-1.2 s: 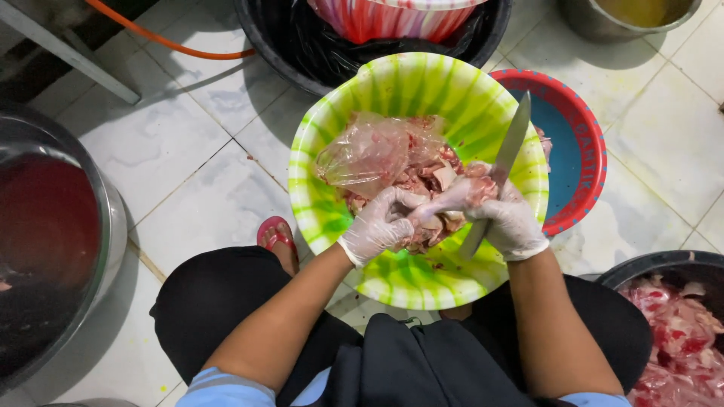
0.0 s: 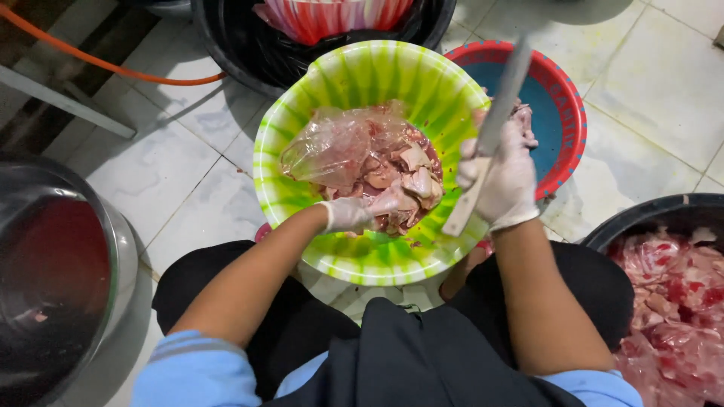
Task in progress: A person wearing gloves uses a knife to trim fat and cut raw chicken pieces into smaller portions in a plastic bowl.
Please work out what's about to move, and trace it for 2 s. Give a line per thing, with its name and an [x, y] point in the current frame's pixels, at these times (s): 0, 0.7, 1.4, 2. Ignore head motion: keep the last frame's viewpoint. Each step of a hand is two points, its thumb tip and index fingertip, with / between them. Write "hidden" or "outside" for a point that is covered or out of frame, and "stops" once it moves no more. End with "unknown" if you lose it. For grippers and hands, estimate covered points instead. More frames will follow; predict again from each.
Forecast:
kitchen knife: [490, 138] [413, 167] [580, 111] [605, 107]
raw chicken drumstick: [388, 201] [380, 164] [513, 98] hidden
left hand: [378, 219]/[383, 212] [369, 194]/[365, 186] [362, 193]/[363, 188] [392, 208]/[394, 211]
right hand: [510, 117]/[473, 119] [410, 143]/[389, 160] [537, 91]/[575, 76] [549, 111]/[566, 104]

